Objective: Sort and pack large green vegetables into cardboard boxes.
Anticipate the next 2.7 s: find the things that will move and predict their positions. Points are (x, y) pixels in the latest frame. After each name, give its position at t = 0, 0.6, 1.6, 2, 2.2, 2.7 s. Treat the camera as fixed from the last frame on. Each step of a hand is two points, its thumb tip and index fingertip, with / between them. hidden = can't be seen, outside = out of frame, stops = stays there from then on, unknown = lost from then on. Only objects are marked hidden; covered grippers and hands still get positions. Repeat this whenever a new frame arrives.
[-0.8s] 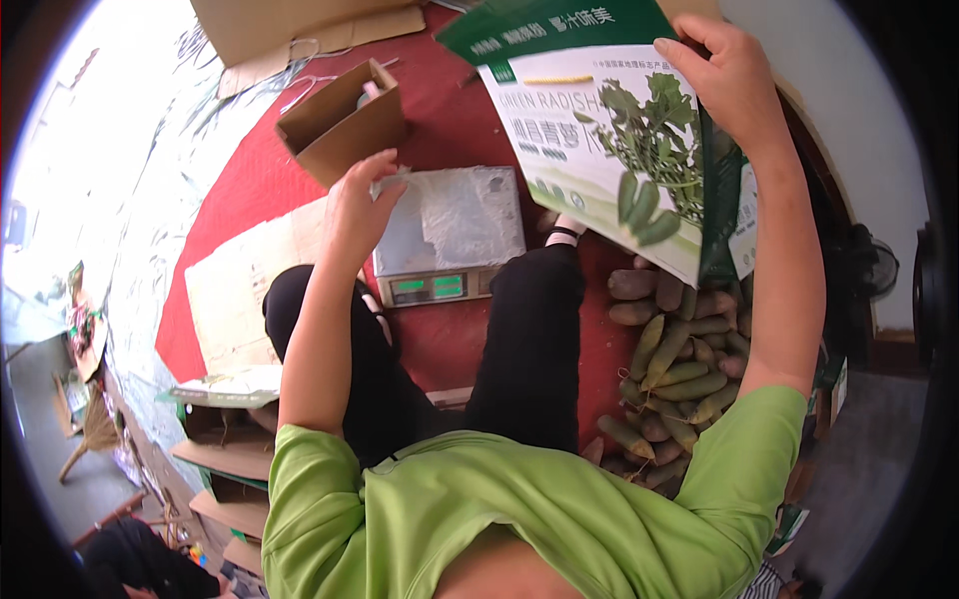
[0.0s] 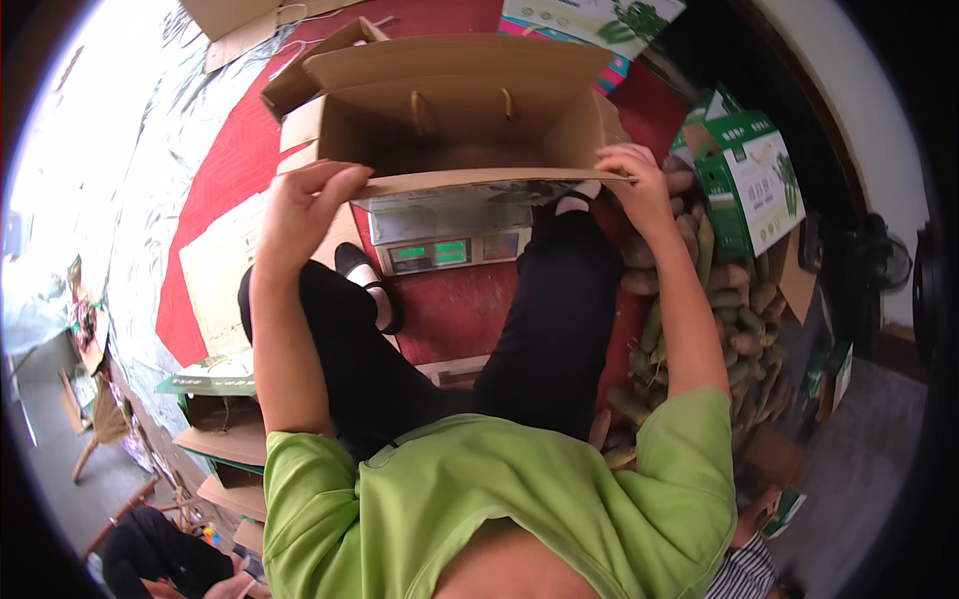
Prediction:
green and white cardboard radish box: (453, 127) (497, 150) (459, 131) (467, 138) (476, 139) (475, 144)
long green radish: hidden hidden (671, 328) (671, 314) (687, 321) (737, 218)
left hand: (356, 175)/(361, 171) (336, 209)/(341, 186) (311, 208)/(309, 187) (327, 209)/(323, 195) (344, 210)/(336, 196) (348, 215)/(353, 199)
right hand: (605, 176)/(603, 167) (634, 184)/(634, 172) (642, 354)/(656, 357) (659, 344)/(660, 352) (695, 336)/(700, 343) (791, 254)/(797, 257)

